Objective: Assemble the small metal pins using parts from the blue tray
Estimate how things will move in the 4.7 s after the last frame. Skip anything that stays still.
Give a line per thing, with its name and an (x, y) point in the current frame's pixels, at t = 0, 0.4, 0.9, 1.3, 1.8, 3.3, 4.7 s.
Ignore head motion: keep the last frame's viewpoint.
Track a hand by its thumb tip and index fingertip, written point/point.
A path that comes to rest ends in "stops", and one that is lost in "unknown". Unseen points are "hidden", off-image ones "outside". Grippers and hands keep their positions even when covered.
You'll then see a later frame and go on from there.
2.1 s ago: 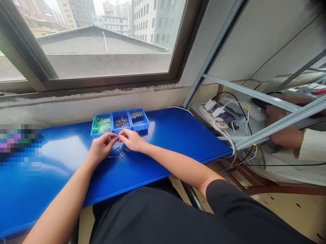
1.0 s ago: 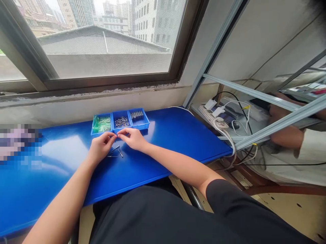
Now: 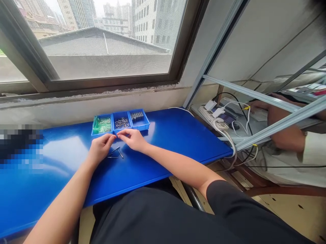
small metal pin: (121, 154) (121, 154) (121, 154) (121, 154) (121, 154) (120, 154) (120, 142)
right hand: (118, 136)/(116, 136) (118, 136)/(116, 136) (118, 136)/(117, 135) (117, 137)/(117, 136) (117, 138)/(117, 136) (118, 157)/(118, 155) (124, 147)/(122, 147)

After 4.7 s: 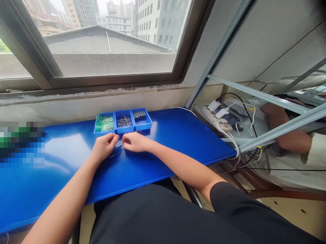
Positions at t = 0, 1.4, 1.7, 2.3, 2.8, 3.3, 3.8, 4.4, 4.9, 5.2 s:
small metal pin: (122, 141) (121, 137) (120, 136) stops
right hand: (125, 146)/(124, 146) (123, 138)/(122, 137) (123, 138)/(121, 136) stops

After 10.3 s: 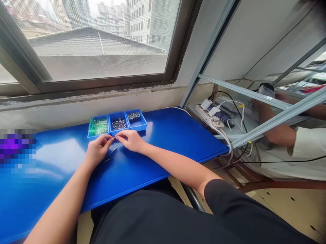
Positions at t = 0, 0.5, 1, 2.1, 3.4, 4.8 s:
right hand: (117, 138)/(115, 139) (117, 139)/(114, 138) (117, 138)/(114, 139) (116, 140)/(114, 139) (114, 140)/(115, 139) (117, 136)/(115, 129)

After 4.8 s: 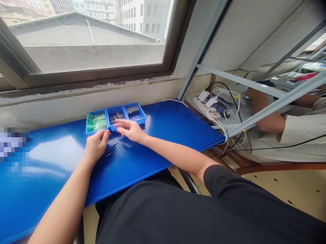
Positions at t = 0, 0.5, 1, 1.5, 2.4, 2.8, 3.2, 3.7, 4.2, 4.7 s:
small metal pin: (113, 146) (112, 146) (113, 146) (113, 146) (114, 130) stops
left hand: (108, 133)/(109, 136) (105, 132)/(106, 134) (87, 128)/(80, 127) (93, 129)/(89, 128) (110, 132)/(109, 130) (112, 135)/(111, 132) (111, 135)/(111, 136) stops
right hand: (116, 130)/(114, 123) (116, 148)/(110, 147) (118, 145)/(112, 146) (118, 145)/(112, 146) (118, 129)/(118, 126) (117, 131)/(118, 129) (117, 133)/(117, 130) (117, 134)/(116, 133) stops

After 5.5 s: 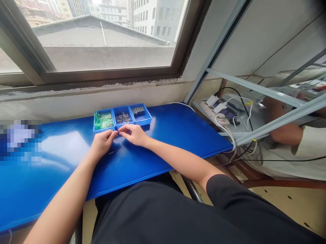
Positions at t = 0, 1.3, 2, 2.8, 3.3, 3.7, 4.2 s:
small metal pin: (118, 132) (120, 131) (118, 132) (123, 125) hidden hidden hidden
left hand: (117, 133)/(116, 139) (120, 137)/(119, 132) (116, 132)/(117, 135) stops
right hand: (120, 134)/(118, 132) (120, 132)/(119, 131) (120, 129)/(121, 133) (124, 123)/(125, 125) (125, 123)/(123, 119) (141, 131)/(134, 128) (140, 131)/(134, 129)

